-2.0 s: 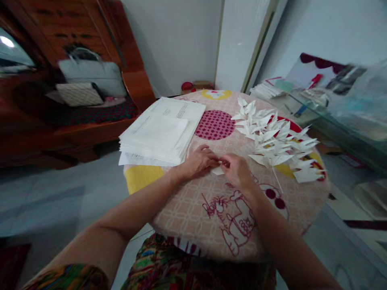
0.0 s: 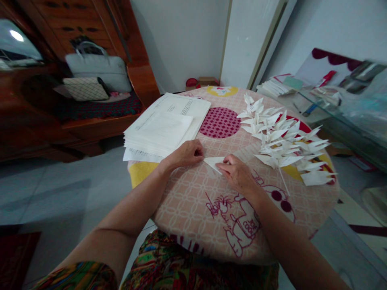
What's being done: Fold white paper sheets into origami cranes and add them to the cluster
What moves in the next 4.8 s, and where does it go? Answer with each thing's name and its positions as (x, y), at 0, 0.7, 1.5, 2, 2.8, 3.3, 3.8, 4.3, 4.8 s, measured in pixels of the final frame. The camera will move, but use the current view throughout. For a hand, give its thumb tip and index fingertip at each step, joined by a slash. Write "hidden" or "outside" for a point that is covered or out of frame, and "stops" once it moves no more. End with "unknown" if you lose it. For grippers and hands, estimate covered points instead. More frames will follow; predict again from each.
left hand: (201, 157)/(201, 158) (197, 158)/(200, 157) (199, 159)/(205, 157) (201, 160)/(213, 159) (195, 158)/(201, 159) (203, 158)/(202, 161) (202, 160)/(203, 161) (203, 159)/(203, 159) (207, 158)/(204, 157)
right hand: (221, 169)/(216, 170) (218, 170)/(210, 165) (220, 170)/(216, 170) (223, 169)/(218, 158) (222, 171)/(219, 171) stops

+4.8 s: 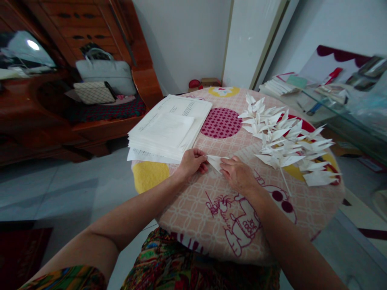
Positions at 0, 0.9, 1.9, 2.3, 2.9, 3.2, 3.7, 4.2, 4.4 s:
partly folded white origami paper: (216, 163) (216, 163) (214, 162) (215, 162) (215, 163) (215, 162) (225, 165) stops
left hand: (207, 158)/(205, 157) (205, 155)/(203, 162) (199, 158)/(205, 156) (205, 160)/(214, 160) (196, 167)/(201, 167) (199, 149)/(205, 150) (218, 164)/(215, 160) (223, 166)/(224, 162) (225, 167)/(222, 167)
right hand: (222, 170)/(220, 172) (222, 170)/(220, 173) (222, 170)/(214, 165) (221, 171)/(213, 169) (223, 172)/(214, 170) (222, 172)/(214, 172) (234, 166)/(230, 154) (235, 162)/(236, 166) (234, 161)/(234, 166)

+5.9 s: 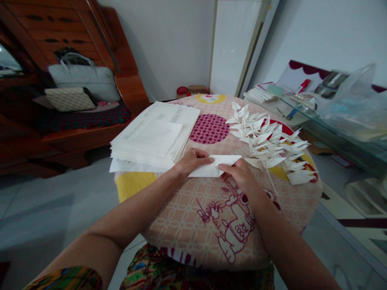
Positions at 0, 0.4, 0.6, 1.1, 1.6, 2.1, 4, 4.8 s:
partly folded white origami paper: (215, 166) (215, 167) (215, 168) (222, 162) (224, 160) (219, 166) (219, 173) (219, 174)
left hand: (215, 160)/(207, 165) (219, 169)/(214, 170) (218, 171)/(215, 171) (220, 169)/(216, 171) (220, 171)/(210, 172) (216, 168)/(213, 168) (208, 181)/(216, 177) (212, 181)/(216, 179)
right hand: (218, 167)/(218, 168) (217, 165)/(219, 169) (216, 164)/(217, 168) (225, 158)/(227, 160) (229, 156)/(230, 159) (222, 160)/(224, 165) (228, 172)/(222, 166) (229, 177)/(226, 174)

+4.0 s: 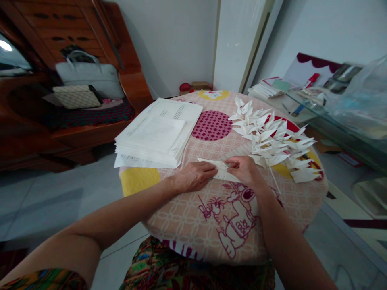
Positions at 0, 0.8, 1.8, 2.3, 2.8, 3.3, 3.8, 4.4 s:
partly folded white origami paper: (221, 170) (221, 170) (225, 173) (225, 174) (227, 173) (229, 176) stops
left hand: (210, 177)/(218, 173) (214, 177)/(218, 175) (216, 172)/(224, 167) (215, 172)/(230, 165) (223, 171)/(223, 176) (223, 179)/(232, 171) stops
right hand: (230, 169)/(224, 162) (231, 173)/(228, 170) (233, 172)/(229, 170) (233, 173)/(230, 171) (233, 173)/(230, 170) (235, 170)/(233, 173) (242, 176)/(243, 180) (242, 179)/(244, 182)

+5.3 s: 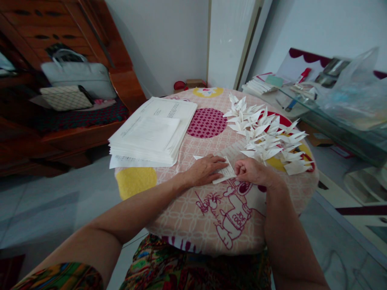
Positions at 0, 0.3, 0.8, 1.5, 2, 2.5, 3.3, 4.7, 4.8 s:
partly folded white origami paper: (226, 172) (226, 172) (226, 171) (225, 171) (225, 171) (226, 170) (225, 170) (217, 163) (217, 163)
left hand: (222, 176)/(229, 167) (222, 176)/(229, 167) (223, 176)/(229, 167) (224, 173)/(229, 166) (223, 174)/(229, 167) (223, 173)/(228, 166) (223, 171)/(227, 166) (212, 164)/(209, 168) (213, 164)/(208, 169)
right hand: (240, 178)/(239, 176) (241, 178)/(236, 176) (239, 177)/(237, 176) (238, 177)/(236, 179) (237, 178)/(235, 180) (237, 173)/(236, 175) (237, 177)/(234, 179) (221, 172)/(218, 174) (220, 173)/(217, 175)

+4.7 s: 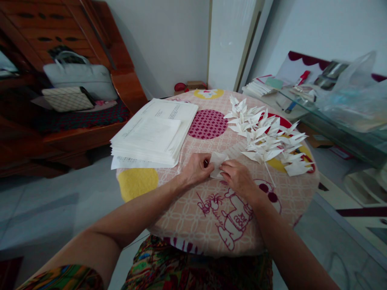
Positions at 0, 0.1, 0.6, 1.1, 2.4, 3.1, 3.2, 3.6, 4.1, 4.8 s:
left hand: (213, 165)/(211, 169) (214, 165)/(210, 170) (214, 168)/(210, 172) (216, 165)/(207, 172) (207, 168)/(213, 167) (213, 155)/(214, 163) (218, 159)/(215, 163) (211, 161)/(209, 166) (212, 163)/(212, 164) (214, 170)/(212, 171)
right hand: (222, 173)/(219, 175) (221, 173)/(218, 175) (218, 175)/(217, 180) (218, 180)/(216, 185) (212, 180)/(214, 182) (212, 175)/(212, 179) (211, 175)/(210, 176) (225, 167)/(222, 164) (222, 160)/(219, 158) (224, 160)/(220, 161)

